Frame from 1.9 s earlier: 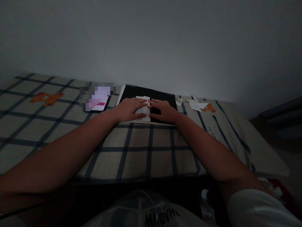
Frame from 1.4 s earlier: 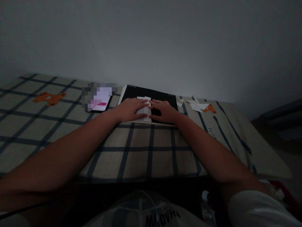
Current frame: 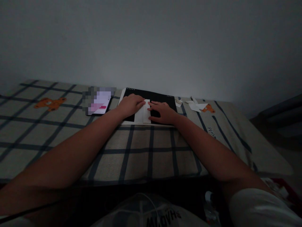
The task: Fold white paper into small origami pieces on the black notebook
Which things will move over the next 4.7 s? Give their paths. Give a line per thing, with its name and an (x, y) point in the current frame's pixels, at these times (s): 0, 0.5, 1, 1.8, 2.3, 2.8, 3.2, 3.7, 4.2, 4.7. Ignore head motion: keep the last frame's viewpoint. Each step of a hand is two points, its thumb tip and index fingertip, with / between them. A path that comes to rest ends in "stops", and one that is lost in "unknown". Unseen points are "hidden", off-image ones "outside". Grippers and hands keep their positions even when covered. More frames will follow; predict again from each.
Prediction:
left hand: (145, 103)/(145, 102) (145, 105)/(145, 104) (145, 109)/(147, 106) (148, 113)/(148, 108) (147, 112)/(148, 107) (145, 113)/(146, 106) (147, 119)/(148, 106) (150, 120)/(149, 106) (151, 120)/(149, 106) (147, 112)/(147, 106)

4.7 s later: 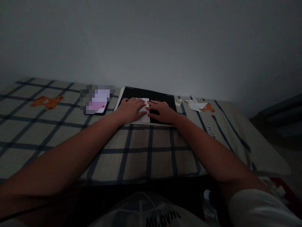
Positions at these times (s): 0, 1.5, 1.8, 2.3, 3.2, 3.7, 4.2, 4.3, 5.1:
left hand: (146, 112)/(147, 105) (143, 114)/(145, 106) (144, 118)/(144, 106) (144, 114)/(144, 106) (142, 108)/(145, 105) (143, 118)/(145, 105) (143, 122)/(146, 105) (143, 122)/(145, 105) (144, 112)/(142, 108)

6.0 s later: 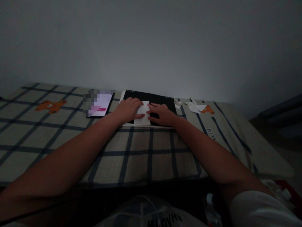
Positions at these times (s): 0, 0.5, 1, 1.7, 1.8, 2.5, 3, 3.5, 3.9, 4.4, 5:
folded white paper: (143, 112) (142, 112) (142, 113) (143, 113) (142, 113) (143, 113) (143, 113) (143, 113) (143, 113) (146, 114) (148, 102)
left hand: (144, 115)/(142, 105) (144, 114)/(143, 103) (144, 110)/(144, 101) (143, 106)/(143, 101) (143, 108)/(143, 101) (143, 115)/(143, 110) (143, 124)/(144, 108) (145, 124)/(144, 111) (146, 122)/(146, 110) (146, 128)/(147, 122) (136, 100)/(138, 104)
right hand: (149, 118)/(147, 113) (149, 118)/(147, 113) (149, 118)/(147, 113) (149, 119)/(147, 114) (149, 119)/(147, 114) (149, 119)/(147, 114) (149, 119)/(147, 114) (150, 119)/(147, 113) (151, 116)/(147, 109) (153, 115)/(151, 114) (157, 106)/(155, 106)

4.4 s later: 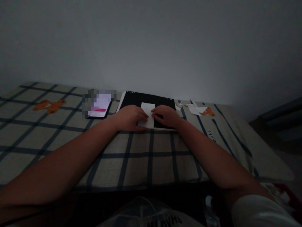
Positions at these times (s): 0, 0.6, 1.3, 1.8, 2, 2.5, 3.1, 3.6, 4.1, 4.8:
folded white paper: (147, 115) (148, 104) (150, 103) (148, 110) (147, 113) (147, 113) (148, 112) (145, 118) (146, 119) (148, 120)
left hand: (146, 129)/(147, 123) (137, 101)/(138, 105) (140, 102)/(135, 102) (143, 104)/(143, 106) (145, 104)/(143, 108) (144, 100)/(139, 105) (149, 106)/(146, 102) (153, 113)/(149, 109) (150, 107)/(149, 108) (151, 109)/(146, 109)
right hand: (154, 116)/(151, 115) (158, 107)/(156, 108) (161, 106)/(161, 105) (155, 110)/(157, 113) (154, 110)/(156, 112) (152, 111)/(156, 114) (150, 110)/(153, 114) (152, 105)/(152, 111) (151, 107)/(152, 112) (151, 108)/(150, 111)

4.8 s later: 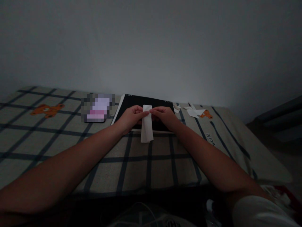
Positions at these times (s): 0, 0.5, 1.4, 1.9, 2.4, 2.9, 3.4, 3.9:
folded white paper: (147, 124) (147, 124) (148, 125) (148, 125) (149, 123) (147, 119) (147, 117) (148, 114)

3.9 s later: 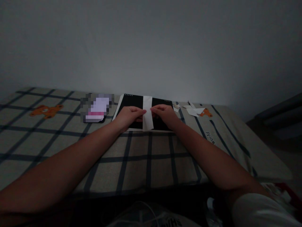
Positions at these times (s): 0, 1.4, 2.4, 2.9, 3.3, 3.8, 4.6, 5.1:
folded white paper: (148, 113) (146, 106) (145, 102) (146, 101) (146, 100) (147, 98) (149, 100) (148, 106)

